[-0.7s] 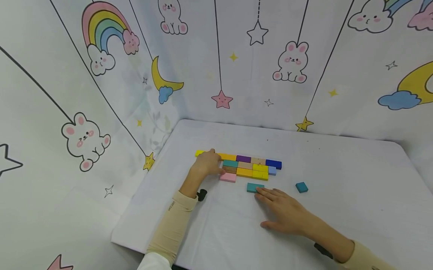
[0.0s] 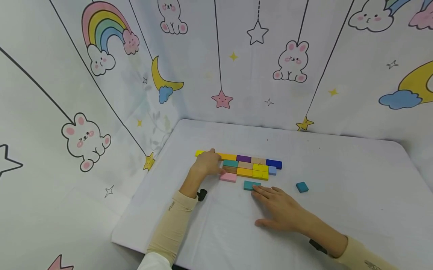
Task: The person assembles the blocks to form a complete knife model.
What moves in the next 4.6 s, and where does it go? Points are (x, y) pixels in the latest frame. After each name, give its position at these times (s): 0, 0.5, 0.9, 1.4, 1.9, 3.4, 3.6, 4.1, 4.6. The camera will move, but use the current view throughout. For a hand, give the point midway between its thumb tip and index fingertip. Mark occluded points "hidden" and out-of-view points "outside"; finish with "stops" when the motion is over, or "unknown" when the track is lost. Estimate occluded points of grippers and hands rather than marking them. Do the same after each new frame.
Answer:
long teal rectangular block: (252, 185) (249, 184) (248, 182) (246, 180) stops
right hand: (255, 209) (251, 207) (249, 204) (247, 202) (245, 202) (248, 193) (255, 191) (275, 188) (291, 190)

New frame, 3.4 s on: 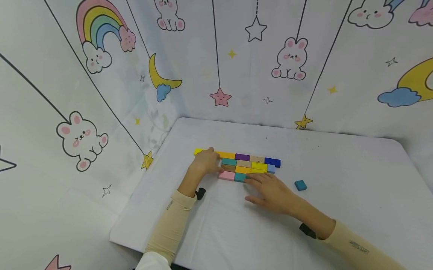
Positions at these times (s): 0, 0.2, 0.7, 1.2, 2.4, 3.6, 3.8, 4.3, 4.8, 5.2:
small teal-blue square block: (300, 185) (300, 185) hidden hidden (301, 185) (283, 183) (279, 182) (271, 182) (266, 181) (263, 181)
right hand: (246, 191) (253, 189) (274, 186) (290, 189) (303, 196) (284, 197) (281, 197) (272, 197) (268, 196) (265, 195)

